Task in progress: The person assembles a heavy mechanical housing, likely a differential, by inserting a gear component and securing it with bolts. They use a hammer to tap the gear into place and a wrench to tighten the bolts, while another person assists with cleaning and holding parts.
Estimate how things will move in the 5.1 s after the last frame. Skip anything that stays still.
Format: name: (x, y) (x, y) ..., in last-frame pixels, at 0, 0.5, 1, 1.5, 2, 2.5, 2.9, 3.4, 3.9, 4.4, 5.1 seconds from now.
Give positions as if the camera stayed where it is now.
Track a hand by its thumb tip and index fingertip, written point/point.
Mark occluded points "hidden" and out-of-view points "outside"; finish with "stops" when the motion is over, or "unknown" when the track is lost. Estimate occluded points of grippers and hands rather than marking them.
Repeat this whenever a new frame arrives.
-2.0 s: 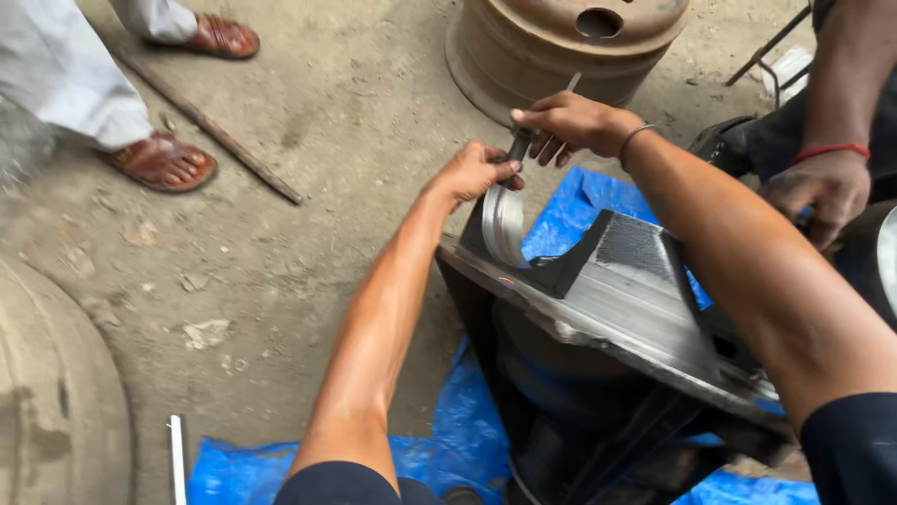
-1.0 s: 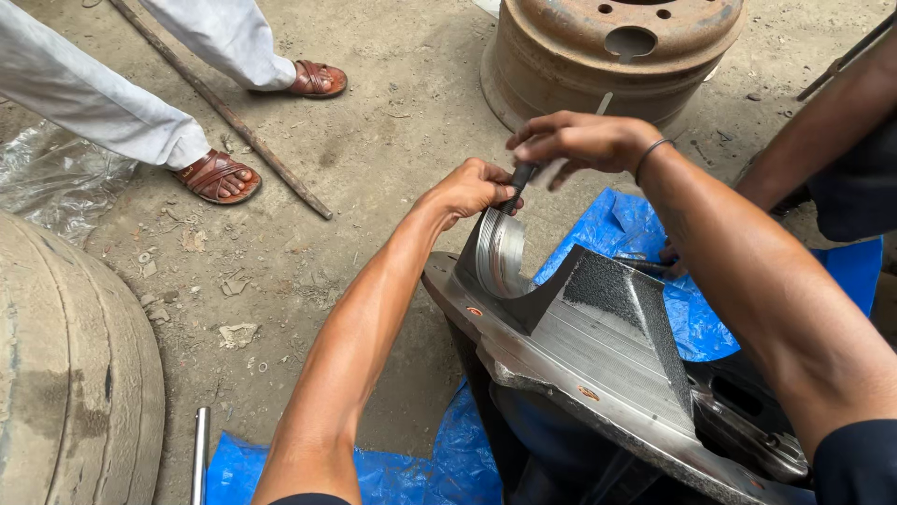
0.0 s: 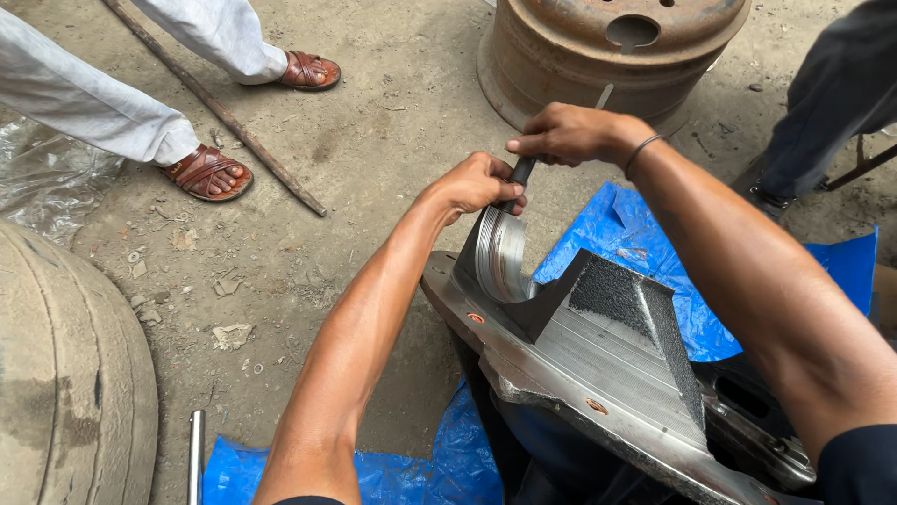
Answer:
long black hex bolt: (521, 173) (520, 169) (515, 175) (511, 175) (523, 176) (528, 181) (528, 174) (529, 182) (528, 189) (539, 189) (526, 181)
left hand: (529, 194)/(519, 187) (526, 197)/(510, 180) (520, 199)/(505, 177) (520, 195)/(516, 182) (528, 195)/(521, 188) (528, 197)/(517, 187) (524, 193)/(515, 190) (527, 191)/(519, 190) (522, 187)/(518, 179) (524, 192)/(527, 197) (497, 149)/(511, 174)
right hand: (514, 151)/(529, 157) (520, 150)/(513, 155) (517, 154)/(512, 145) (511, 146)/(522, 153) (520, 155)/(529, 162) (536, 154)/(524, 152) (537, 145)/(524, 143) (547, 135)/(534, 133) (533, 153)/(548, 161) (541, 157)/(548, 170) (544, 144)/(545, 151)

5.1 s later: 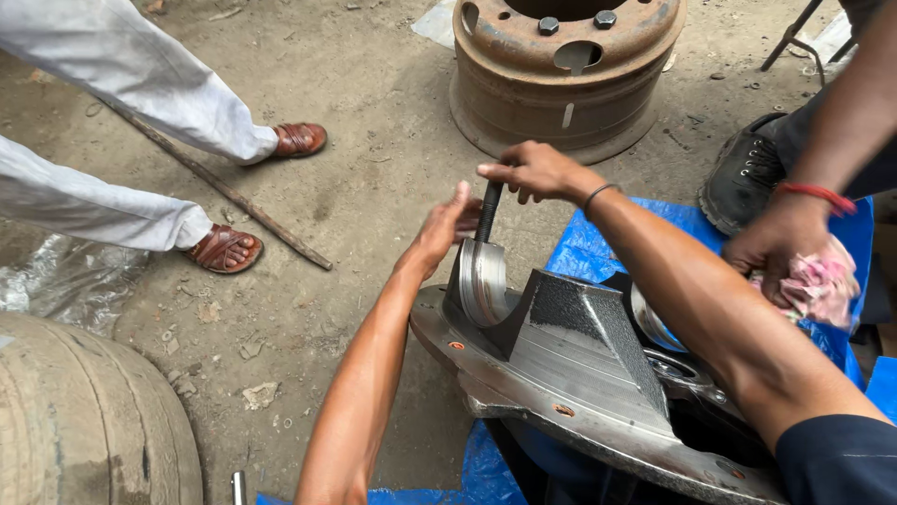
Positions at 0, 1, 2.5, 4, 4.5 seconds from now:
dark metal differential housing: (582, 386) (582, 386) (582, 386) (556, 340) (576, 364)
long black hex bolt: (489, 206) (488, 200) (496, 195) outside outside
left hand: (453, 184)/(475, 202) (464, 192)/(480, 203) (475, 197)/(478, 200) (492, 212)/(499, 209) (485, 218)/(493, 215)
right hand: (495, 170)/(502, 174) (490, 160)/(493, 159) (499, 181)/(502, 159) outside (735, 435)/(750, 417)

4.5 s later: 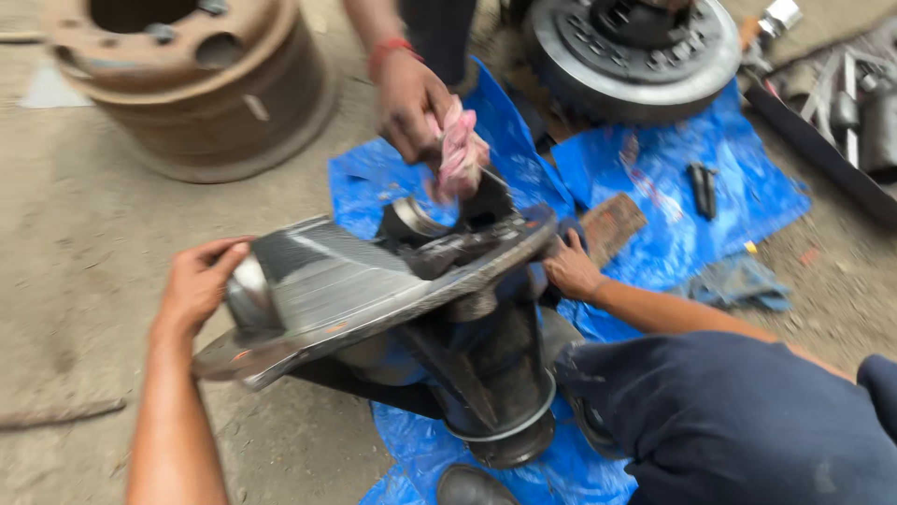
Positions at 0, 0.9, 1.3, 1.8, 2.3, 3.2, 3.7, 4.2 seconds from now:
dark metal differential housing: (406, 309) (409, 321) (410, 323) (448, 327) (393, 310) (446, 296) (424, 306) (443, 294)
dark navy rag: (563, 245) (548, 238) (518, 260) (542, 276) (527, 315) (645, 316) (641, 376) outside
brown wooden block: (608, 229) (608, 229) (608, 229) (608, 229) (608, 229) (640, 224) (721, 379) outside
left hand: (243, 249)/(251, 242) (183, 231)/(188, 212) (203, 288)/(214, 263) (198, 291)/(225, 272) (310, 342)/(267, 324) (353, 299)/(327, 298) (357, 303)/(329, 303) (371, 298)/(337, 296)
right hand: (540, 273)/(539, 255) (589, 221)/(565, 218) (544, 238)/(528, 239) (569, 272)/(552, 264) (536, 293)/(527, 279) (633, 239)/(605, 214) (721, 359)/(685, 335) (840, 500)/(825, 465)

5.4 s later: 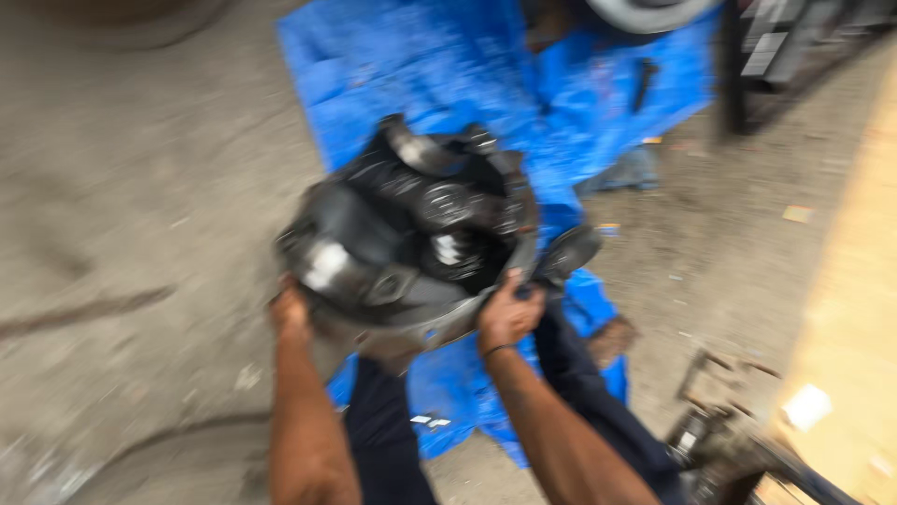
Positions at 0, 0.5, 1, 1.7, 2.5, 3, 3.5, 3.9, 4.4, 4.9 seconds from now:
dark metal differential housing: (409, 236) (422, 238) (450, 227) (446, 251) (473, 256) (505, 240) (502, 254) (496, 260) (511, 226) (532, 187)
dark navy rag: (526, 290) (530, 282) (566, 280) (572, 282) (579, 284) (589, 354) (603, 345) (599, 348) (642, 239) (672, 259)
left hand: (284, 279)/(290, 298) (297, 279)/(300, 300) (310, 251)/(326, 251) (330, 270)/(339, 254) (360, 320)/(373, 299) (416, 313)/(419, 299) (360, 212)/(333, 218) (380, 182)/(363, 198) (387, 223)/(371, 243) (412, 237)/(405, 253)
right hand: (515, 270)/(535, 285) (524, 262)/(529, 278) (554, 260)/(568, 277) (560, 282)/(561, 298) (590, 258)/(580, 270) (620, 334)/(607, 333) (615, 325)/(615, 327) (607, 327)/(608, 331) (639, 225)/(639, 232) (690, 282)/(687, 288)

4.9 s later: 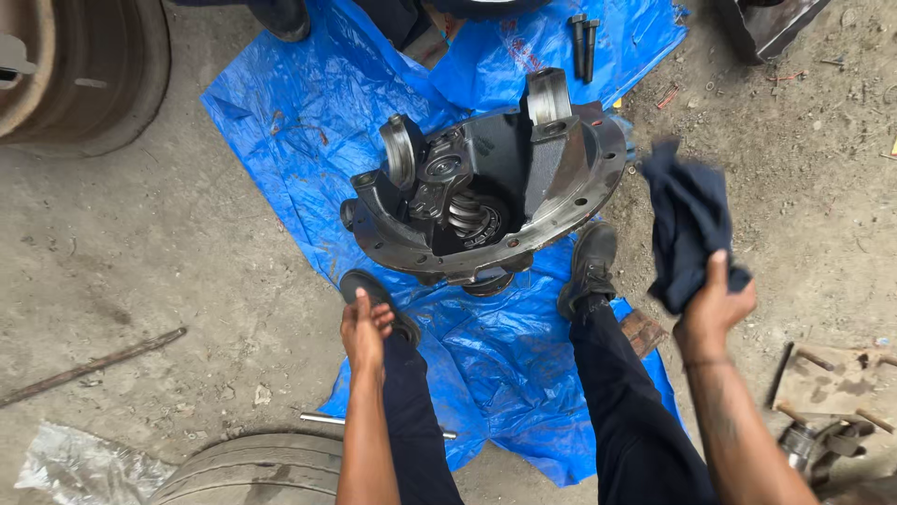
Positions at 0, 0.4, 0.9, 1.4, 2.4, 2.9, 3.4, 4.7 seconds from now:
dark metal differential housing: (486, 189) (473, 212) (487, 208) (505, 218) (502, 211) (514, 238) (509, 233) (523, 227)
dark navy rag: (687, 224) (580, 215) (628, 168) (664, 189) (660, 214) (650, 231) (637, 225) (667, 235)
left hand: (357, 289)/(371, 297) (359, 254)/(372, 257) (385, 271)/(393, 278) (419, 281)/(422, 293) (440, 275)/(437, 287) (447, 305)/(439, 322) (435, 294)/(431, 309) (447, 281)/(433, 297)
right hand: (714, 251)/(718, 256) (586, 186)/(598, 192) (617, 186)/(631, 183) (664, 196)/(675, 193) (643, 205)/(664, 208) (636, 223)/(658, 225) (627, 229)/(645, 234) (647, 214)/(663, 229)

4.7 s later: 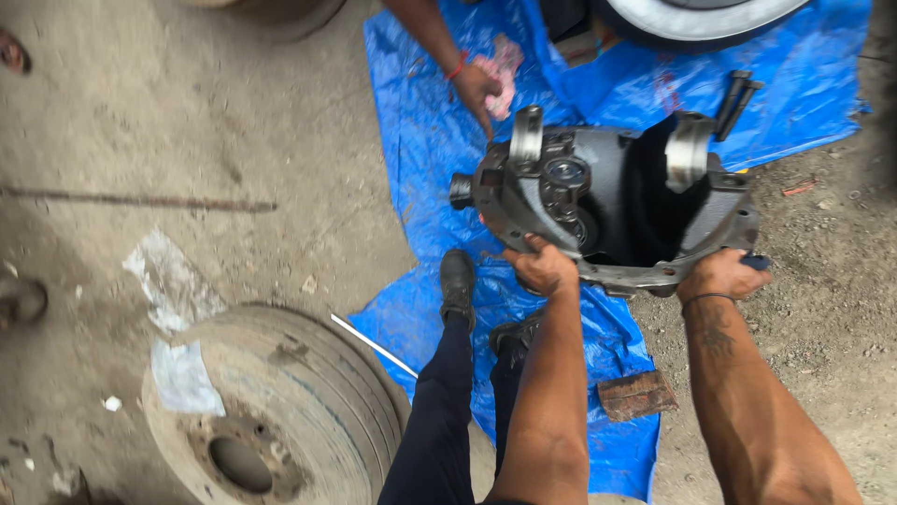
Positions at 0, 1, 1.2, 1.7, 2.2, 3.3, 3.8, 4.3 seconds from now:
dark metal differential housing: (612, 208) (528, 167) (432, 172) (640, 146) (652, 195) (624, 209) (569, 212) (556, 196)
dark navy rag: (754, 262) hidden hidden hidden (807, 237) (767, 248) (734, 255) (710, 228)
brown wooden block: (635, 396) (582, 326) (566, 310) (547, 331) (405, 168) (464, 132) stops
left hand: (527, 233)/(506, 244) (602, 348)/(585, 310) (577, 322)/(573, 292) (559, 348)/(545, 322) (442, 187)/(403, 162) (426, 159)/(428, 152) (426, 168)/(429, 163) (425, 159)/(427, 158)
right hand: (743, 235)/(752, 256) (790, 231)/(801, 225) (786, 239)/(798, 234) (783, 212)/(797, 203) (779, 232)/(785, 221) (743, 241)/(753, 232) (722, 249)/(733, 244) (691, 222)/(705, 223)

